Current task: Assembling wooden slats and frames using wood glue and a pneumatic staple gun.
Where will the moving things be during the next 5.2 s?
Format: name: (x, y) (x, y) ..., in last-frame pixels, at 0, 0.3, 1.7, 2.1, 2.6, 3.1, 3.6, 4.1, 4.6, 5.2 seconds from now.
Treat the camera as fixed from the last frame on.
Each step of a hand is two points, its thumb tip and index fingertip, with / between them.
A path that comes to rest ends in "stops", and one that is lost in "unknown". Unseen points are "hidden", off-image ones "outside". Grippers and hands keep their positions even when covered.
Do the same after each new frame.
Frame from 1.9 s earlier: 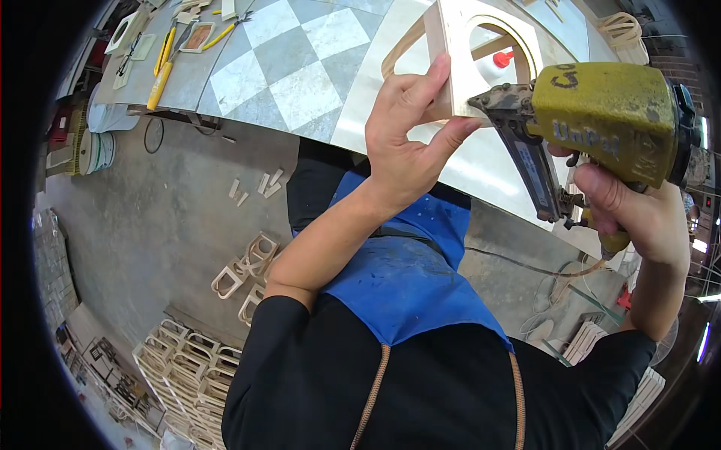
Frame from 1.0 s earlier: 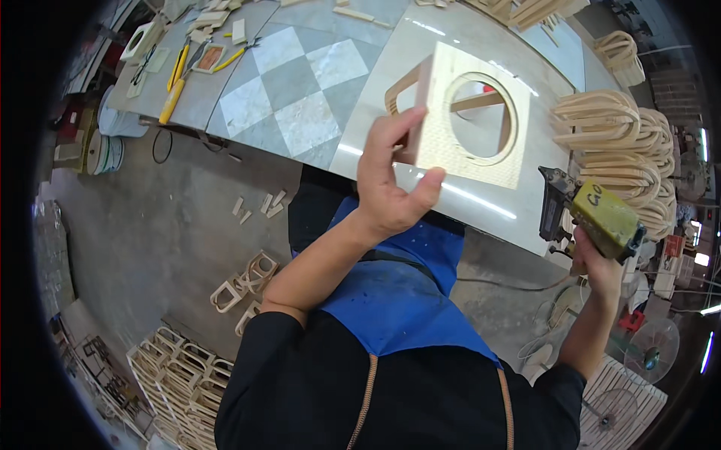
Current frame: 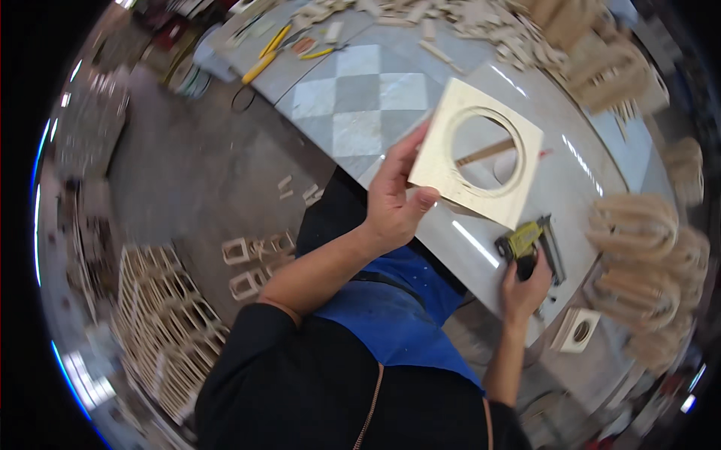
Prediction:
arched wooden frame with round-holed square base: (475, 154) (464, 169) (201, 259) (230, 287) (227, 291) (238, 288) hidden hidden hidden hidden
yellow pneumatic staple gun: (530, 247) (531, 261) (530, 254) (530, 254) (530, 254) (530, 254) (533, 256) (559, 274) stops
left hand: (438, 194)/(421, 124) (475, 192)/(460, 129) (265, 241)/(270, 244) (263, 267)/(264, 271) (253, 248)/(254, 247) (267, 218)/(270, 218) (297, 231)/(293, 224) (330, 250)/(333, 235) (316, 193)/(308, 195) (271, 147)/(272, 146)
right hand: (512, 267)/(534, 248) (512, 274)/(519, 263) (305, 254)/(299, 239) (367, 245)/(368, 238) (342, 264)/(347, 259) (396, 257)/(396, 245) (514, 272)/(532, 259) (514, 286)/(528, 271) (501, 302)/(503, 290) (423, 180)/(437, 148)

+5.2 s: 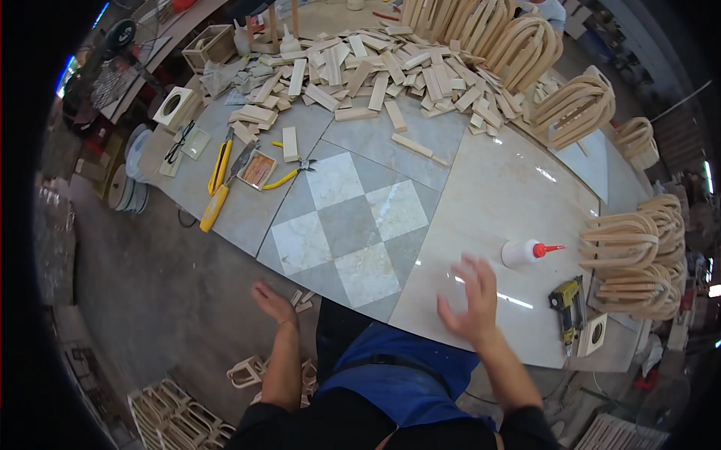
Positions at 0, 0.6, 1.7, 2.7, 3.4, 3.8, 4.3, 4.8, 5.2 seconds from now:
tan wooden slat: hidden hidden hidden hidden (378, 192) (366, 183) stops
pale wooden slat: hidden hidden hidden hidden (367, 218) (341, 206) stops
pinkish wooden slat: hidden hidden hidden hidden (377, 225) (354, 219) stops
wooden slat: hidden hidden hidden hidden (402, 249) (409, 245) (397, 246) (393, 245) (388, 242)
wooden slat: hidden hidden hidden hidden (396, 265) (412, 263) (409, 264) (388, 266) (384, 271)
pinkish wooden slat: hidden hidden hidden hidden (416, 280) (441, 260) (453, 271) (460, 272) (460, 272)
left hand: (255, 287)/(253, 283) (295, 226)/(291, 211) (309, 224)/(308, 200) (412, 264)/(434, 235) (360, 254)/(371, 224) (387, 273)/(403, 245) (389, 281)/(393, 262) (380, 278)/(387, 256) (372, 280)/(381, 264)
right hand: (442, 297)/(452, 268) (430, 90)/(457, 59) (403, 231)/(403, 196) (485, 260)/(500, 240) (430, 281)/(431, 257) (438, 275)/(440, 254) (434, 280)/(438, 260) (402, 278)/(400, 265) (421, 219)/(418, 205)

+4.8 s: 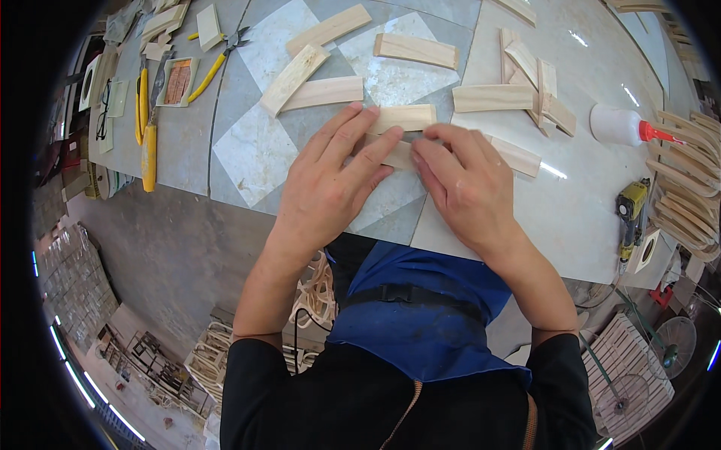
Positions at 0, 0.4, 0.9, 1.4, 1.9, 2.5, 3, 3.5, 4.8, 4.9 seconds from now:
tan wooden slat: (329, 30) (329, 30) (329, 30) (290, 40) (292, 30) stops
pale wooden slat: (294, 79) (294, 79) (294, 79) (243, 61) stops
pinkish wooden slat: (323, 92) (323, 92) (325, 85) (277, 71) stops
wooden slat: (417, 51) (412, 50) (416, 82) (418, 82) (418, 82) (434, 58) outside hidden outside outside
wooden slat: (400, 118) (392, 115) (402, 106) (397, 103) (397, 103) (418, 80) (431, 15) hidden (442, 3) (442, 3)
wooden slat: (397, 154) (392, 164) (397, 133) (393, 130) (393, 130) (408, 102) (423, 33) hidden (436, 17) (436, 17)
wooden slat with dark patch: (493, 98) (494, 104) (494, 111) (493, 117) (385, 158) (398, 125) (411, 53) (411, 50) (431, 40) (431, 40)
pinkish wooden slat: (510, 155) (510, 155) (510, 155) (510, 155) (510, 155) (510, 155) (510, 155) (510, 155) (397, 114) (358, 107)
tan wooden slat: (558, 114) (558, 114) (558, 114) (558, 114) (558, 114) (558, 114) (558, 114) (558, 114) (467, 136) (417, 94)
left hand: (388, 173)/(393, 139) (376, 180)/(384, 154) (381, 148)/(408, 118) (257, 95)/(258, 60) (365, 194)/(366, 149) (402, 139)/(430, 61) (420, 80)/(436, 9) (443, 66)/outside (358, 129)/(372, 112) (325, 125)/(336, 108)
right hand: (423, 168)/(416, 148) (441, 72)/(432, 51) (475, 121)/(457, 82) (514, 150)/(516, 121) (426, 181)/(427, 150) (516, 188)/(546, 156) (529, 196)/(554, 170) (526, 194)/(550, 167) (476, 164)/(489, 149) (438, 125)/(447, 110)

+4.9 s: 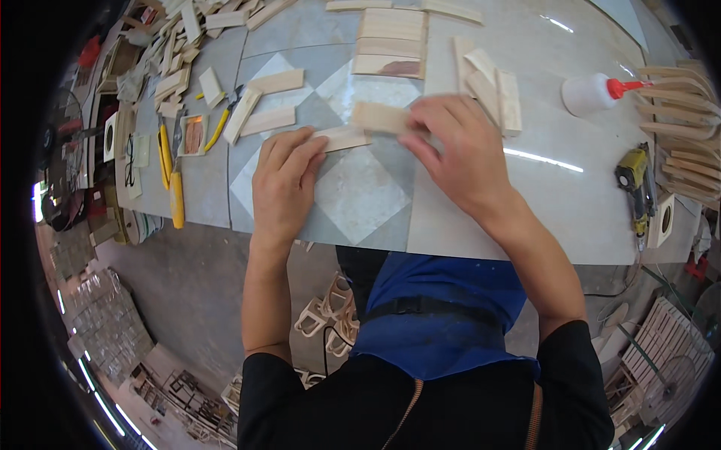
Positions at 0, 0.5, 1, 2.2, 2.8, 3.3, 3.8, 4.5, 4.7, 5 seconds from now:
pinkish wooden slat: (340, 138) (380, 115) (385, 110) (387, 106) (379, 104) stops
tan wooden slat: (381, 117) (383, 91) (383, 84) stops
pale wooden slat: (509, 102) (505, 98) (516, 104) (549, 111) (390, 135) (381, 128) stops
tan wooden slat: (483, 93) (483, 93) (483, 93) (483, 93) (483, 93) (488, 102) (442, 145) (381, 160) stops
pale wooden slat: (482, 65) (482, 65) (482, 65) (482, 65) (482, 65) (482, 65) (482, 65) (482, 65) (498, 78) (434, 140)
left hand: (318, 158)/(323, 142) (367, 132)/(371, 112) (358, 140)/(358, 113) (370, 126)/(375, 106) (358, 131)/(350, 94) (366, 149)/(366, 110) (367, 170)/(361, 125) (368, 176)/(368, 150) (368, 175)/(368, 153) (362, 174)/(357, 159)
right hand: (411, 140)/(414, 125) (466, 120)/(469, 93) (509, 138)/(523, 108) (544, 144)/(556, 121) (420, 159)/(410, 146) (483, 136)/(493, 105) (473, 176)/(474, 154) (500, 114)/(505, 86) (513, 116)/(515, 96) (472, 183)/(467, 165)

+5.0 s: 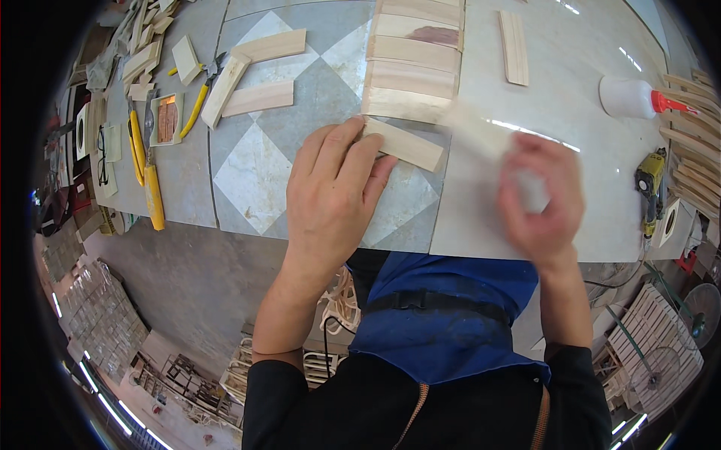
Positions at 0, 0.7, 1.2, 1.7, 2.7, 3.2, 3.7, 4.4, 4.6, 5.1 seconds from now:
pale wooden slat: (225, 90) (225, 90) (225, 90) (225, 90) (225, 90) (225, 90) (225, 90) (230, 94) (231, 95) (330, 250)
pinkish wooden slat: (258, 98) (258, 98) (258, 98) (258, 98) (258, 98) (258, 98) (258, 98) (258, 98) (263, 81) (374, 244)
pale wooden slat: (478, 129) (396, 159) stops
wooden slat: (514, 47) (514, 47) (514, 47) (512, 41) (400, 202) (399, 184) stops
left hand: (380, 159)/(376, 142) (370, 177)/(371, 144) (393, 178)/(389, 142) (400, 180)/(399, 151) (376, 214)/(374, 196) (373, 200)/(371, 187) (378, 201)/(377, 183) (259, 110)/(245, 64) (255, 109)/(237, 68) (334, 259)/(333, 213)
right hand: (507, 177)/(508, 160) (433, 184)/(424, 172) (524, 96)/(541, 64) (525, 82)/(535, 63) (439, 218)/(428, 191) unknown

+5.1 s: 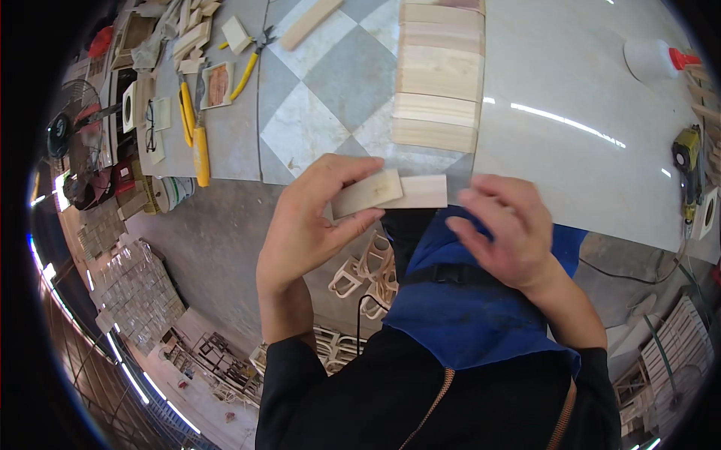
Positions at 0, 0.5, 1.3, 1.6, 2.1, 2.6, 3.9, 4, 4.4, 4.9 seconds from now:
pale wooden slat: (367, 193) (386, 188) (415, 185) (433, 187) stops
pinkish wooden slat: (410, 191) (423, 174) (424, 159) (434, 160) stops
left hand: (372, 209)/(373, 161) (376, 200)/(376, 176) (421, 201)/(430, 184) (432, 200)/(438, 179) (432, 205)/(418, 167) (435, 198)/(390, 130) (442, 197)/(397, 127) (441, 197)/(396, 128) (439, 196)/(392, 128) (363, 161)/(342, 134)
right hand: (470, 207)/(468, 183) (460, 188)/(453, 166) (473, 188)/(461, 170) (485, 195)/(476, 172) (471, 196)/(467, 165) (463, 203)/(466, 167) (442, 200)/(473, 130) (427, 185)/(453, 106) (411, 162)/(441, 81) (449, 151)/(468, 99)

